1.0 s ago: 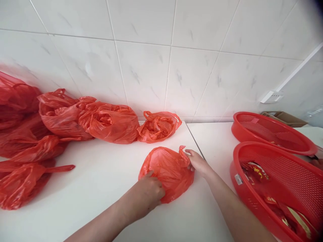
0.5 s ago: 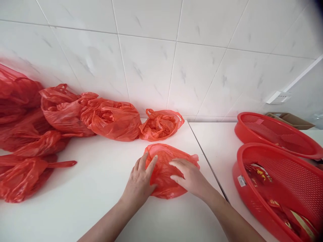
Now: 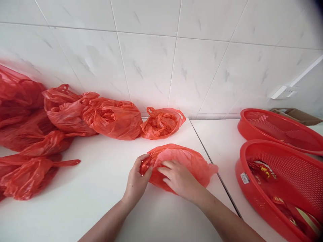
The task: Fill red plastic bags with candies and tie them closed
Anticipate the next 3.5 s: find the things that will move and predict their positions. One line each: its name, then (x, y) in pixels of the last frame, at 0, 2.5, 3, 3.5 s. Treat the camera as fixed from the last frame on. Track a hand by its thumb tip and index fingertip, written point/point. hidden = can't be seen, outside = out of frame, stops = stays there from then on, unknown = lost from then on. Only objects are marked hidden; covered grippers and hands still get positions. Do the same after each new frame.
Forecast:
handful of red and gold wrapped candies: (297, 215) (271, 202) (279, 194) (290, 183)
right hand: (166, 175)/(158, 171) (282, 213)/(261, 183) unknown

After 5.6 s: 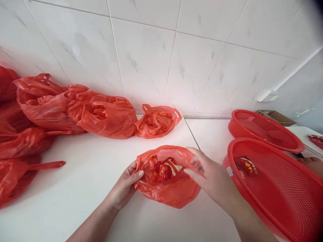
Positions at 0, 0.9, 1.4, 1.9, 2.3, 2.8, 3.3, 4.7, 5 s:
red plastic bag: (169, 177) (163, 175) (161, 175) (164, 174) (170, 164) (166, 172) (162, 165) (165, 174) (166, 174)
handful of red and gold wrapped candies: (165, 169) (165, 169) (165, 169) (165, 169) (163, 176) (163, 171) hidden hidden hidden
few red wrapped candies: hidden hidden (292, 192) (164, 170) hidden hidden hidden hidden hidden

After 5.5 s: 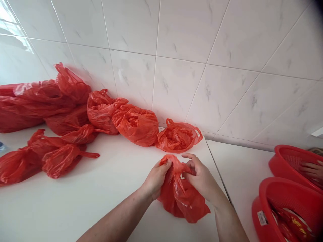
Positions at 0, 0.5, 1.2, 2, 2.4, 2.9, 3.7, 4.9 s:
red plastic bag: (182, 192) (182, 192) (190, 199) (91, 154) stops
red plastic bag: hidden hidden hidden hidden hidden (169, 139) (182, 166) (180, 175)
left hand: (175, 160)/(176, 166) (170, 179)/(179, 174) (175, 216)/(188, 184) (129, 163)/(133, 152) (165, 155)/(169, 148) (162, 157)/(164, 146) (169, 162)/(171, 154) (155, 164)/(157, 160)
right hand: (184, 172)/(179, 159) (193, 163)/(188, 160) (198, 164)/(198, 162) (195, 164)/(194, 162) (192, 163)/(189, 162) (169, 144)/(168, 142) (191, 172)/(190, 172) (213, 180)/(214, 186)

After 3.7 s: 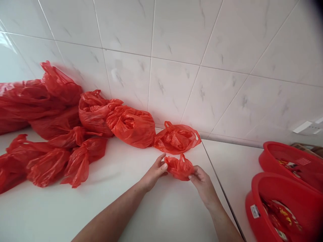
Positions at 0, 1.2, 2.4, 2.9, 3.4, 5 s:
red plastic bag: (179, 167) (178, 176) (180, 189) (179, 199) (172, 210) (171, 193)
left hand: (167, 163)/(168, 155) (153, 167)/(155, 162) (168, 194)/(176, 190) (147, 213)/(165, 204) (155, 193)/(166, 189) (148, 202)/(156, 189)
right hand: (189, 173)/(187, 173) (210, 179)/(211, 185) (183, 192)/(184, 193) (187, 193)/(179, 190) unknown

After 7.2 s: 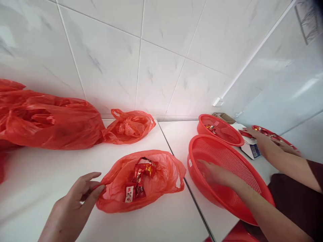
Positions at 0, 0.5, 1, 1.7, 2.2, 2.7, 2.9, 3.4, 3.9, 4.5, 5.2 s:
red plastic bag: (141, 180) (145, 180) (133, 190) (132, 186) (99, 216) hidden hidden (106, 218) (116, 208) (117, 214) (118, 219)
small wrapped candy: hidden (201, 164) (139, 173) (119, 170) hidden hidden hidden hidden hidden hidden hidden
left hand: (103, 186)/(98, 177) (102, 189)/(94, 197) (99, 187)/(94, 197) (70, 163)/(72, 167) (31, 159)/(24, 145) (94, 176)/(115, 182) (107, 173)/(115, 181) (116, 173)/(116, 180) (116, 170)/(112, 178) (122, 194)/(119, 197) (117, 195)/(119, 197)

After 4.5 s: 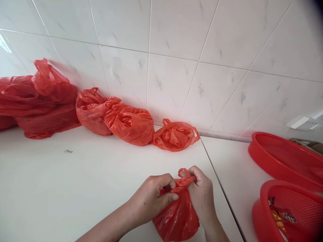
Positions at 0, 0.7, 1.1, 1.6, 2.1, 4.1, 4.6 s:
red plastic bag: (177, 210) (176, 216) (176, 213) (176, 212) (177, 215) (155, 198) (42, 153)
left hand: (173, 195)/(171, 196) (168, 194)/(170, 196) (168, 192)/(169, 195) (172, 197)/(174, 199) (168, 189)/(170, 193) (142, 196)/(153, 192) (100, 151)/(102, 141)
right hand: (182, 174)/(186, 182) (182, 181)/(183, 182) (182, 183)/(182, 189) (181, 181)/(192, 191) (179, 186)/(180, 191) unknown

